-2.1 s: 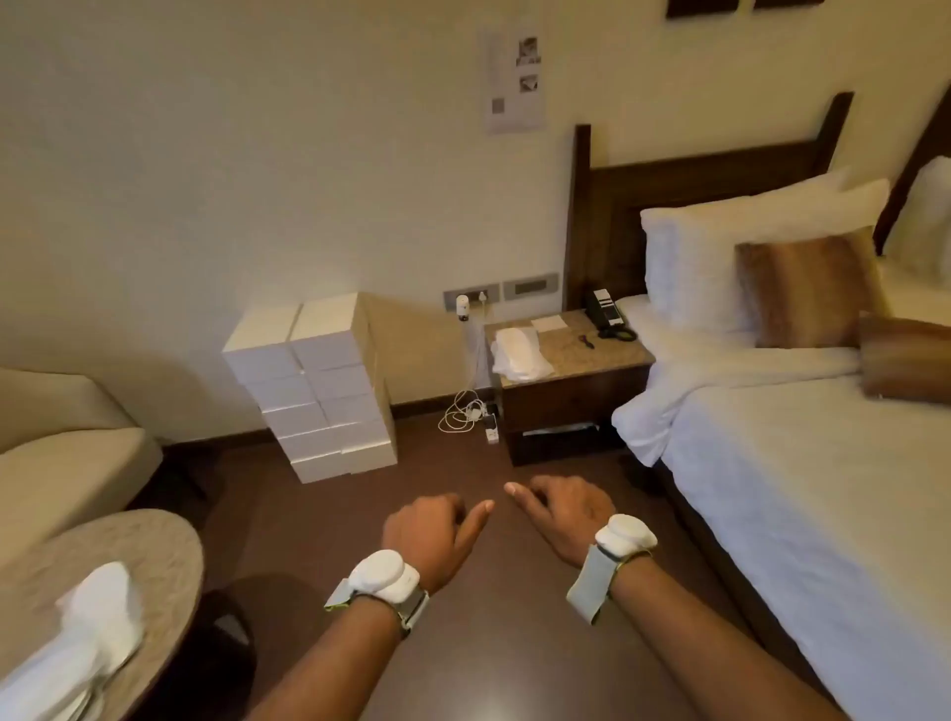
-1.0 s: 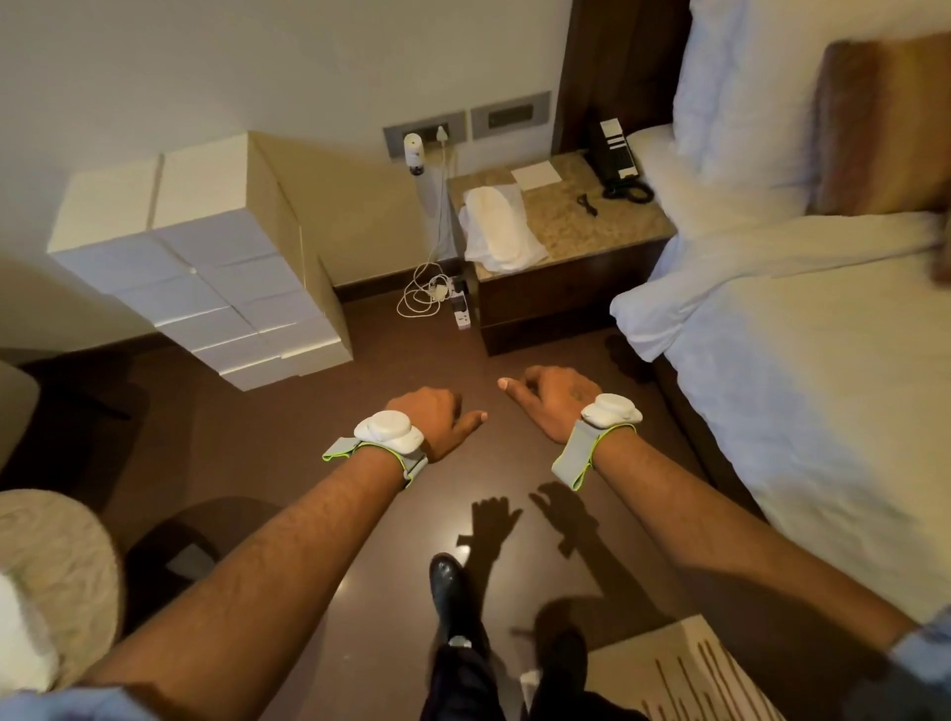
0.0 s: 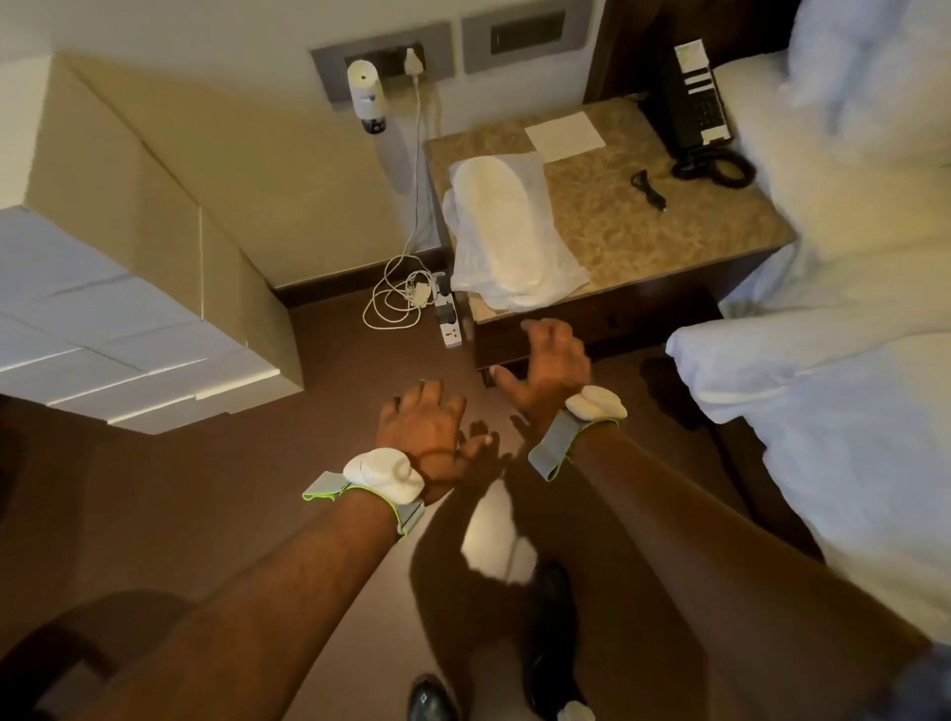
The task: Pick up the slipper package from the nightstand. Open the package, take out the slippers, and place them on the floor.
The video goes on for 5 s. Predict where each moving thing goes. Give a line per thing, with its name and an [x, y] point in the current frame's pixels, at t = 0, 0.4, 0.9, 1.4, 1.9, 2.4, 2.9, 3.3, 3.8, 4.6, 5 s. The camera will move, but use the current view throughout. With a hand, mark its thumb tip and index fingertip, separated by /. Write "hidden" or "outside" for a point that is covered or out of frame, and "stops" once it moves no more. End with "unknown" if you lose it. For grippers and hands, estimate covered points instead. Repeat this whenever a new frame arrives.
translucent plastic slipper bag: [510, 229] [510, 229] [503, 226] [502, 348] [496, 573] outside [508, 718] outside [509, 648] [517, 621] [542, 641]
translucent plastic slipper bag: hidden hidden hidden [452, 342] [454, 554] outside outside hidden hidden hidden [618, 718]
left hand: [484, 435]/[461, 397] [472, 415]/[450, 394] [481, 429]/[458, 412] [487, 503]/[473, 461] [483, 698]/[501, 631] outside outside outside [489, 710]/[493, 680] [504, 627]/[514, 604] [535, 692]/[585, 647]
right hand: [494, 370]/[527, 330] [468, 276]/[517, 235] [479, 286]/[530, 238] [483, 421]/[549, 375] [478, 652]/[526, 589] outside outside outside [498, 698]/[525, 660] [510, 667]/[534, 623] [553, 687]/[601, 651]

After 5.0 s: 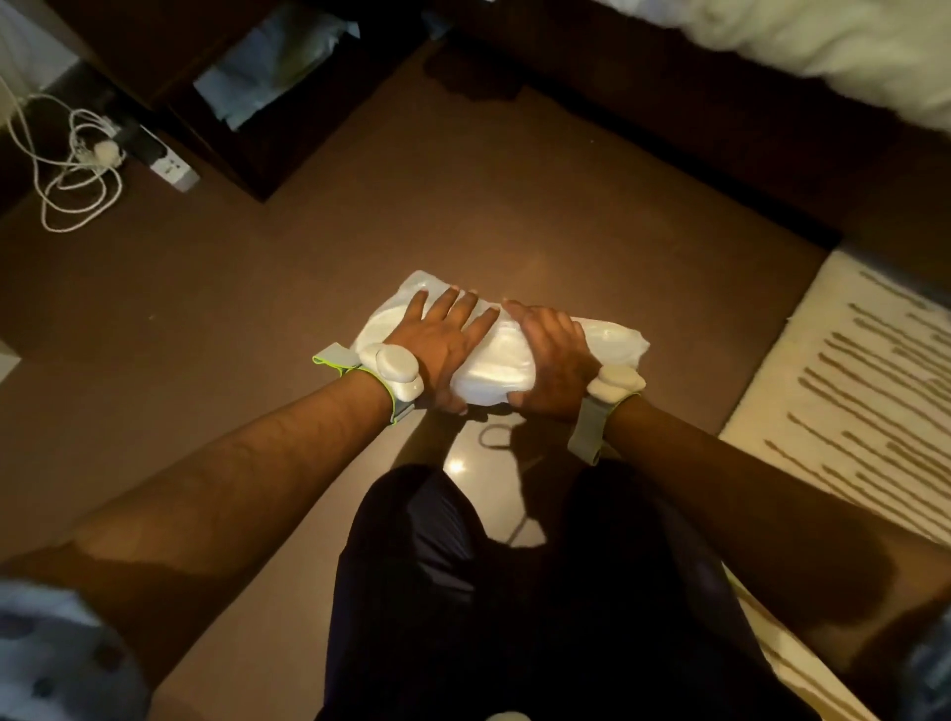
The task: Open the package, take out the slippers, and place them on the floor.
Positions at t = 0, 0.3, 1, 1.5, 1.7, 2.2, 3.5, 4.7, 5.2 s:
translucent plastic slipper bag: [438, 339] [391, 368] [377, 304] [485, 298] [492, 305] [491, 317] [499, 326] [406, 421] [420, 433]
translucent plastic slipper bag: [580, 351] [538, 387] [489, 431] [526, 425] stops
white slipper: hidden hidden hidden hidden hidden hidden [548, 292] [534, 329] [551, 260]
left hand: [472, 404]/[492, 305] [457, 433]/[473, 363] [426, 346]/[434, 298] [473, 307]/[463, 291] [492, 312]/[476, 287] [504, 320]/[490, 302] [487, 332]/[488, 308] [385, 435]/[409, 372] [498, 241]/[508, 243]
right hand: [489, 383]/[513, 296] [458, 431]/[472, 347] [470, 360]/[479, 313] [580, 267]/[581, 265] [596, 254]/[599, 257] [593, 245]/[591, 230] [548, 296]/[558, 291] [585, 307]/[594, 304] [634, 287]/[633, 277]

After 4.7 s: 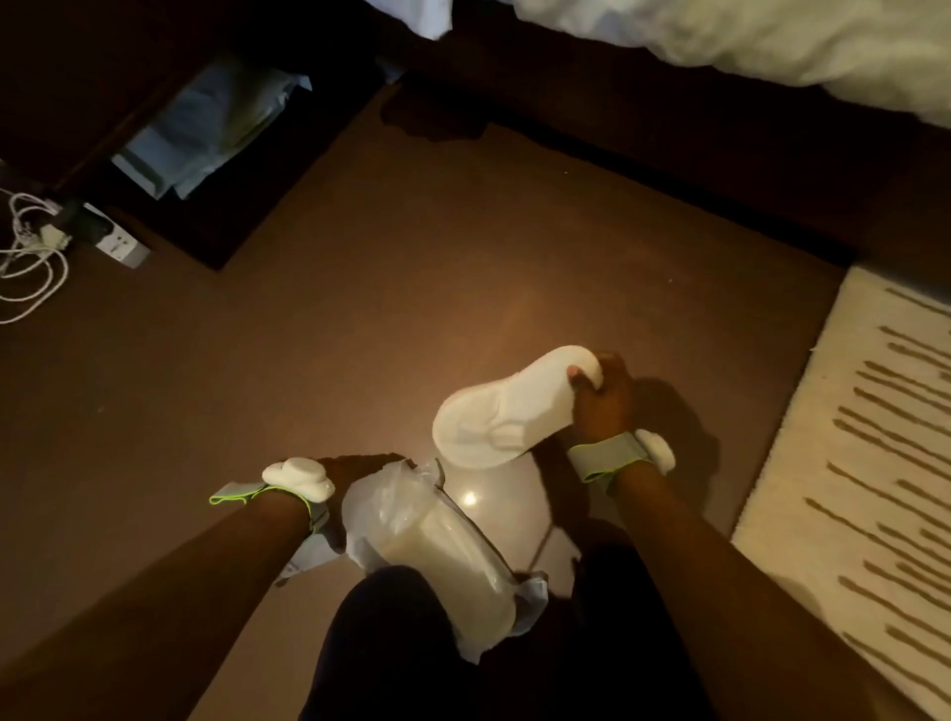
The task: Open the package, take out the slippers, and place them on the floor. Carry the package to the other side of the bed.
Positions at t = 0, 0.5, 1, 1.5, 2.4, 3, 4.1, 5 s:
translucent plastic slipper bag: [379, 517] [397, 531] [397, 531] [397, 531] [397, 531] [397, 531] [351, 558] outside
translucent plastic slipper bag: [468, 583] [468, 583] [468, 583] [468, 583] [468, 583] [468, 583] [385, 557] hidden
white slipper: [514, 407] [527, 320] [489, 401] [502, 418] [623, 370] [632, 353] [652, 354] [652, 354]
white slipper: hidden hidden hidden [472, 415] [549, 332] [565, 313] [558, 316] [558, 316]
left hand: [350, 546]/[379, 458] [456, 315]/[473, 311] [467, 382]/[485, 363] [453, 358]/[500, 381] [540, 355]/[572, 331] [547, 330]/[572, 313] [419, 467]/[419, 449] outside
right hand: [574, 372]/[584, 366] [628, 342]/[626, 328] [523, 348]/[518, 384] [494, 402]/[489, 366] [617, 388]/[593, 368] [600, 372]/[600, 346] [431, 555]/[442, 547] outside

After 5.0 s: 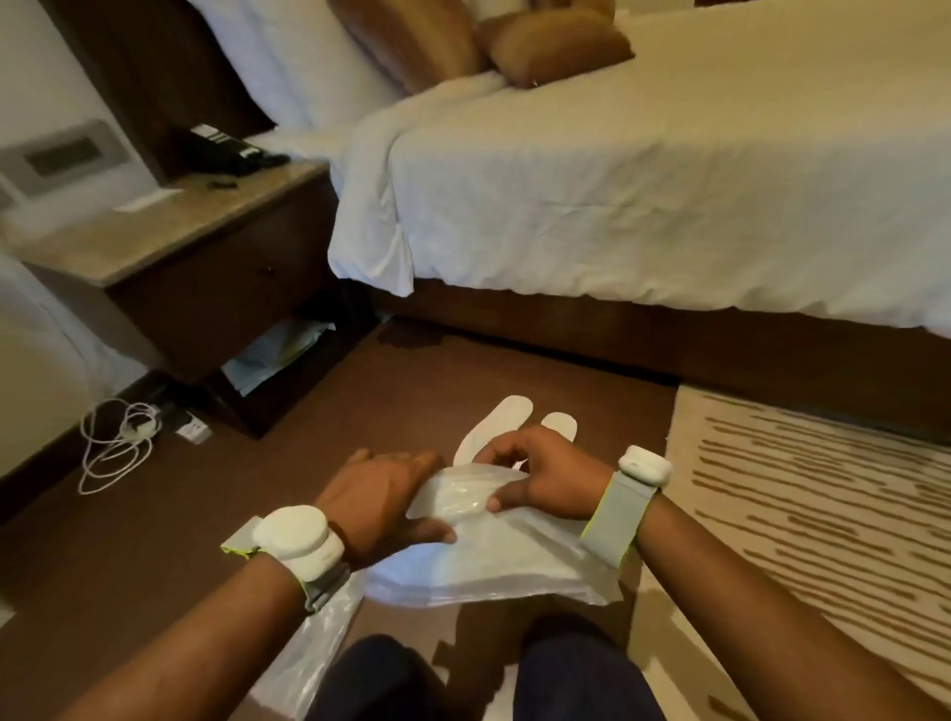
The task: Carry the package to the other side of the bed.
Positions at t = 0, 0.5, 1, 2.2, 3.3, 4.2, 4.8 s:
translucent plastic slipper bag: [319, 632] outside [25, 383] hidden hidden hidden hidden
translucent plastic slipper bag: [483, 543] [418, 643] [491, 530] hidden hidden hidden outside
left hand: [469, 522]/[457, 471] [442, 606]/[416, 531] [441, 410]/[478, 416] unknown
right hand: [485, 504]/[472, 475] [409, 569]/[424, 535] [370, 399]/[472, 406] unknown

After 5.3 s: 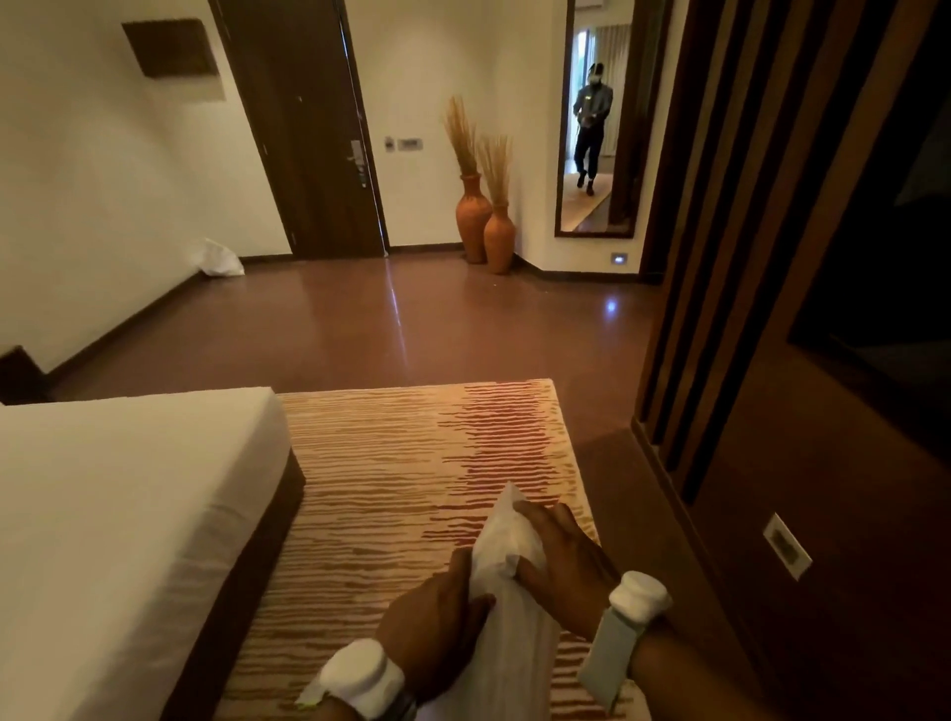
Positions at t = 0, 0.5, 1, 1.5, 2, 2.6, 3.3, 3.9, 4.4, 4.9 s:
translucent plastic slipper bag: [508, 612] [467, 396] [439, 291] [420, 235] [363, 218] [316, 208] [243, 220] [183, 228] [152, 218] [141, 226]
left hand: [494, 589]/[469, 533] [462, 364]/[446, 352] [438, 273]/[428, 271] [414, 220]/[406, 222] [358, 208]/[353, 210] [309, 198]/[302, 200] [230, 212]/[221, 216] [161, 224]/[157, 231] [130, 220]/[130, 228] [124, 232]/[122, 238]
right hand: [508, 555]/[517, 498] [467, 354]/[470, 335] [439, 270]/[441, 261] [412, 221]/[409, 217] [356, 208]/[352, 203] [305, 199]/[299, 197] [224, 213]/[214, 213] [155, 225]/[144, 226] [125, 223]/[114, 226] [111, 234]/[109, 239]

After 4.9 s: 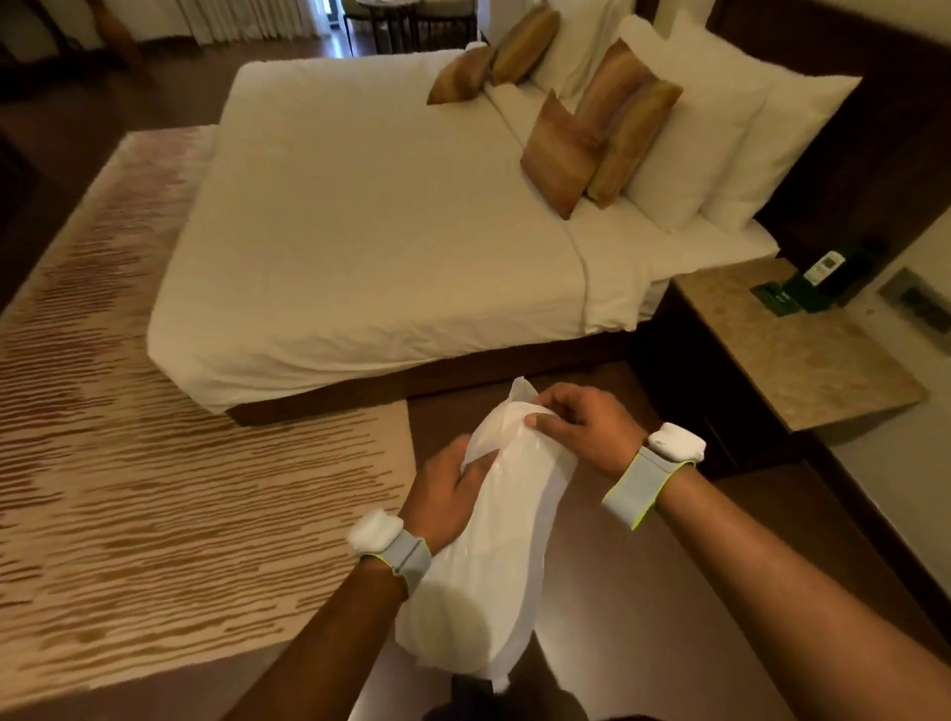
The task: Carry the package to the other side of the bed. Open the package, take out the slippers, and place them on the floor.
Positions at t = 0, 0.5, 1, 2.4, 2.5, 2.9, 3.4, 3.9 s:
translucent plastic slipper bag: [490, 538] [598, 599] [614, 603] [450, 572] [441, 580] [414, 603] [425, 569] [425, 569]
white slipper: hidden [584, 602] [609, 606] [457, 518] [451, 506] [446, 487] [462, 491] [475, 480]
left hand: [495, 450]/[498, 439] [566, 518]/[564, 518] [580, 539]/[578, 531] [456, 541]/[435, 525] [440, 555]/[423, 540] [408, 587]/[383, 575] [479, 495]/[455, 476] [473, 474]/[470, 476]
right hand: [527, 416]/[529, 412] [601, 467]/[598, 473] [597, 493]/[597, 499] [453, 463]/[456, 468] [453, 455]/[455, 459] [454, 439]/[455, 444] [458, 449]/[458, 452] [467, 455]/[461, 459]

